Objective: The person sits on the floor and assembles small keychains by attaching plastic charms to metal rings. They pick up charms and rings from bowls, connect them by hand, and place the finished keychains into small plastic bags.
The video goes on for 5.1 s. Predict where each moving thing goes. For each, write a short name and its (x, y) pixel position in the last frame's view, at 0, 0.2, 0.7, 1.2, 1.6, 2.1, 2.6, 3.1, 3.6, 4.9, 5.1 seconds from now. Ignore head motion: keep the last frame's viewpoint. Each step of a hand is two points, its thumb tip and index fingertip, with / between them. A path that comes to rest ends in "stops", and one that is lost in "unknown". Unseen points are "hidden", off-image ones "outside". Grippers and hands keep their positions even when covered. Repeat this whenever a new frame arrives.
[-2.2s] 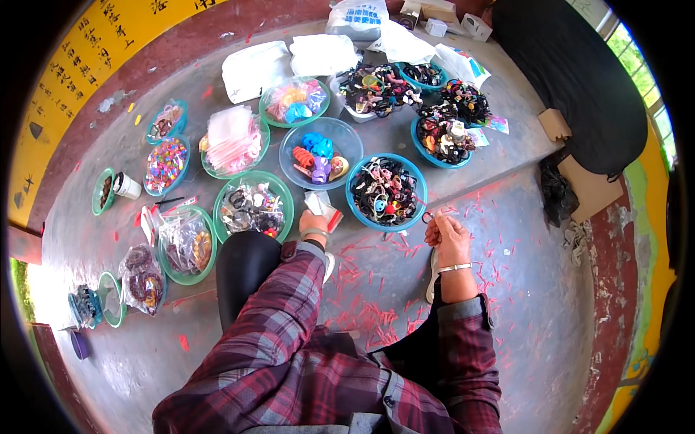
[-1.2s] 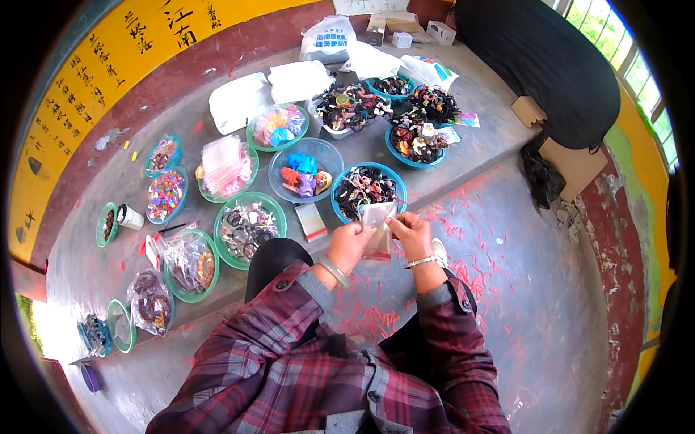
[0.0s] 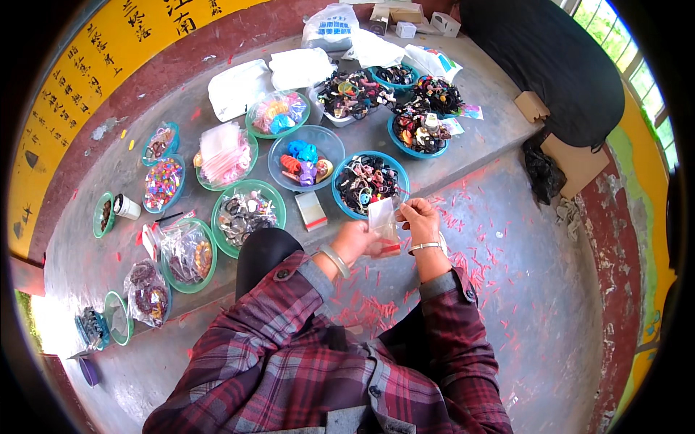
stack of small clear plastic bags: (383, 226) (383, 227) (345, 219) (292, 216) (304, 218) stops
single clear bag with red strip: hidden hidden (400, 208) (391, 201) (378, 200) (377, 188) (387, 196) (388, 198) (386, 200) (385, 209) (387, 201)
left hand: (382, 234)/(387, 232) (381, 236)/(386, 233) (345, 230)/(347, 220) (300, 212)/(301, 213) (362, 183)/(379, 197) (369, 193)/(376, 192) (379, 203)/(384, 201) (383, 207)/(387, 205) (376, 204)/(381, 200) (386, 213)/(392, 217) (387, 214)/(390, 217)
right hand: (403, 204)/(404, 208) (407, 201)/(407, 204) (429, 195)/(427, 197) (414, 196)/(413, 196) (390, 221)/(389, 215) (394, 210)/(390, 207) (389, 216)/(385, 213) (387, 217)/(387, 217) (387, 217)/(384, 216) (398, 216)/(397, 214) (399, 212)/(397, 210)

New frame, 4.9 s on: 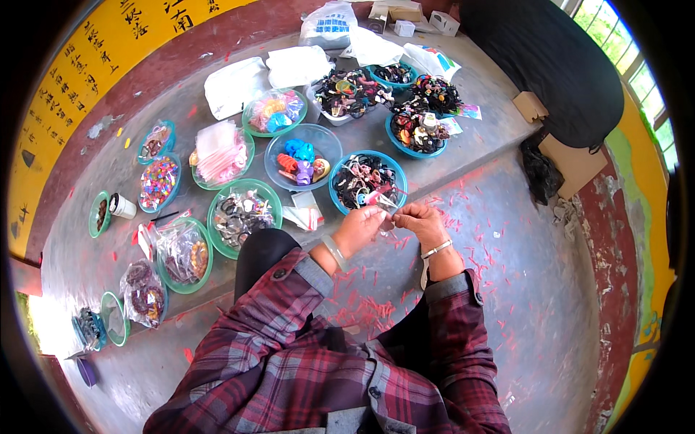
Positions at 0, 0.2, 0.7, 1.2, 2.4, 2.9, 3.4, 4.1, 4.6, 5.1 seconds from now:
single clear bag with red strip: (383, 209) (386, 202) (383, 200) (382, 197) (384, 219) (372, 201) (340, 164) (339, 166) (344, 165) (355, 176)
dark elastic loop with red charm: hidden hidden hidden hidden hidden hidden hidden (384, 192) (405, 167) (402, 172)
left hand: (385, 214)/(390, 218) (386, 215)/(388, 218) (379, 212)/(380, 211) (376, 205)/(380, 202) (382, 224)/(386, 216) (367, 200)/(369, 201) (338, 160)/(345, 161) (336, 162)/(343, 164) (337, 160)/(345, 163) (348, 173)/(349, 180)
right hand: (397, 217)/(396, 214) (398, 213)/(396, 211) (391, 219)/(389, 219) (388, 220)/(388, 215) (390, 226)/(386, 218) (385, 225)/(377, 213) (403, 194)/(401, 193) (379, 194)/(380, 190) (404, 174)/(403, 161) (404, 180)/(405, 170)

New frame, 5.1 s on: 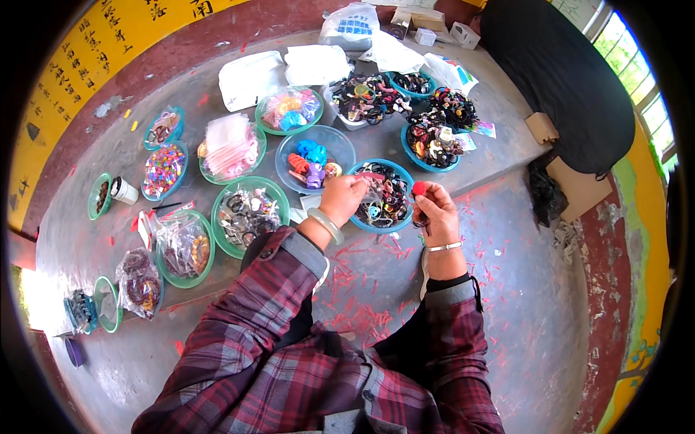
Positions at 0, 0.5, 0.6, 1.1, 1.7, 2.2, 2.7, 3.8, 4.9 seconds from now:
single clear bag with red strip: (369, 187) (384, 211) (386, 213) (387, 215) (387, 219) (389, 222) (385, 227) (388, 217) (389, 210)
dark elastic loop with red charm: (419, 189) (387, 208) (391, 212) (389, 214) (389, 219) (390, 224) (385, 229) (384, 221) (390, 222)
left hand: (363, 183)/(363, 190) (383, 206)/(382, 209) (383, 206)/(384, 208) (390, 210)/(389, 212) (387, 209)/(389, 217) (391, 209)/(394, 219) (388, 204)/(394, 215) (384, 198)/(392, 205) (380, 186)/(389, 192)
right hand: (420, 197)/(422, 187) (401, 208)/(398, 205) (402, 209)/(398, 207) (397, 214)/(396, 211) (397, 224)/(400, 204) (403, 216)/(402, 210) (400, 223)/(392, 217) (416, 217)/(408, 180) (398, 210)/(397, 208)

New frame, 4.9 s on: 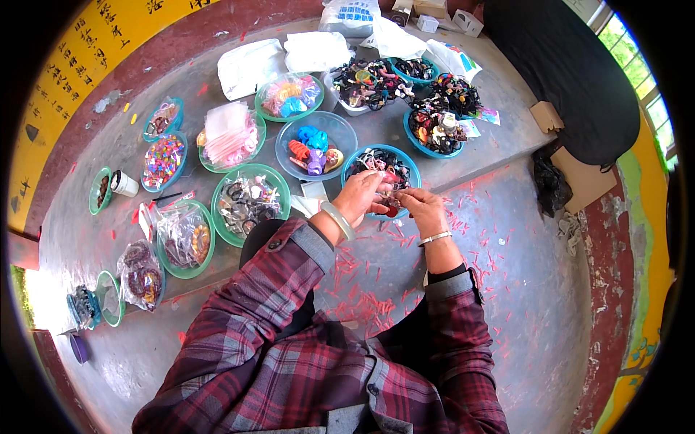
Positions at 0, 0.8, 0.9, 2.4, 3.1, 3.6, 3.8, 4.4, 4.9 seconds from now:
single clear bag with red strip: (390, 195) (400, 230) (400, 230) (427, 235) (404, 193) (376, 185) (384, 190) (424, 178) (399, 178)
dark elastic loop with red charm: (392, 208) (412, 218) (414, 221) (466, 251) (408, 205) (383, 190) (394, 195) (423, 196) (405, 195)
left hand: (381, 172)/(390, 178) (384, 239)/(380, 239) (382, 248)/(378, 247) (417, 252)/(425, 247) (405, 211)/(403, 201) (373, 190)/(376, 180) (377, 190)/(383, 183) (422, 185)/(425, 184) (404, 176)/(409, 180)
right hand: (399, 196)/(399, 194) (414, 212)/(409, 215) (417, 214)/(412, 217) (471, 241)/(466, 244) (409, 205)/(407, 196) (380, 195)/(377, 188) (390, 200)/(389, 192) (415, 202)/(414, 193) (407, 190)/(403, 187)

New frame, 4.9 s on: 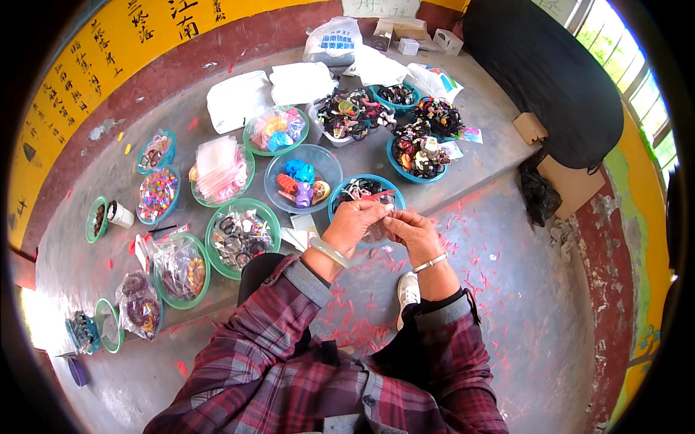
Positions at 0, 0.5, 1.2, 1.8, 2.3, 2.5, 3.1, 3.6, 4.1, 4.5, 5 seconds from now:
single clear bag with red strip: (378, 212) (379, 213) (387, 219) (386, 223) (391, 221) (392, 222) (386, 225) stops
left hand: (385, 207)/(390, 210) (376, 203)/(385, 210) (383, 209)/(392, 209) (379, 207)/(388, 205) (380, 211)/(393, 209) (381, 214)/(392, 212) (384, 219)/(391, 218) (382, 222)/(387, 223) (384, 221)/(388, 225) (382, 223)/(385, 226) (384, 227)/(390, 224)
right hand: (389, 220)/(385, 217) (390, 221)/(390, 219) (404, 212)/(401, 211) (408, 211)/(404, 210) (415, 208)/(408, 211) (417, 207)/(413, 206) (396, 221)/(395, 213) (394, 225)/(391, 215) stops

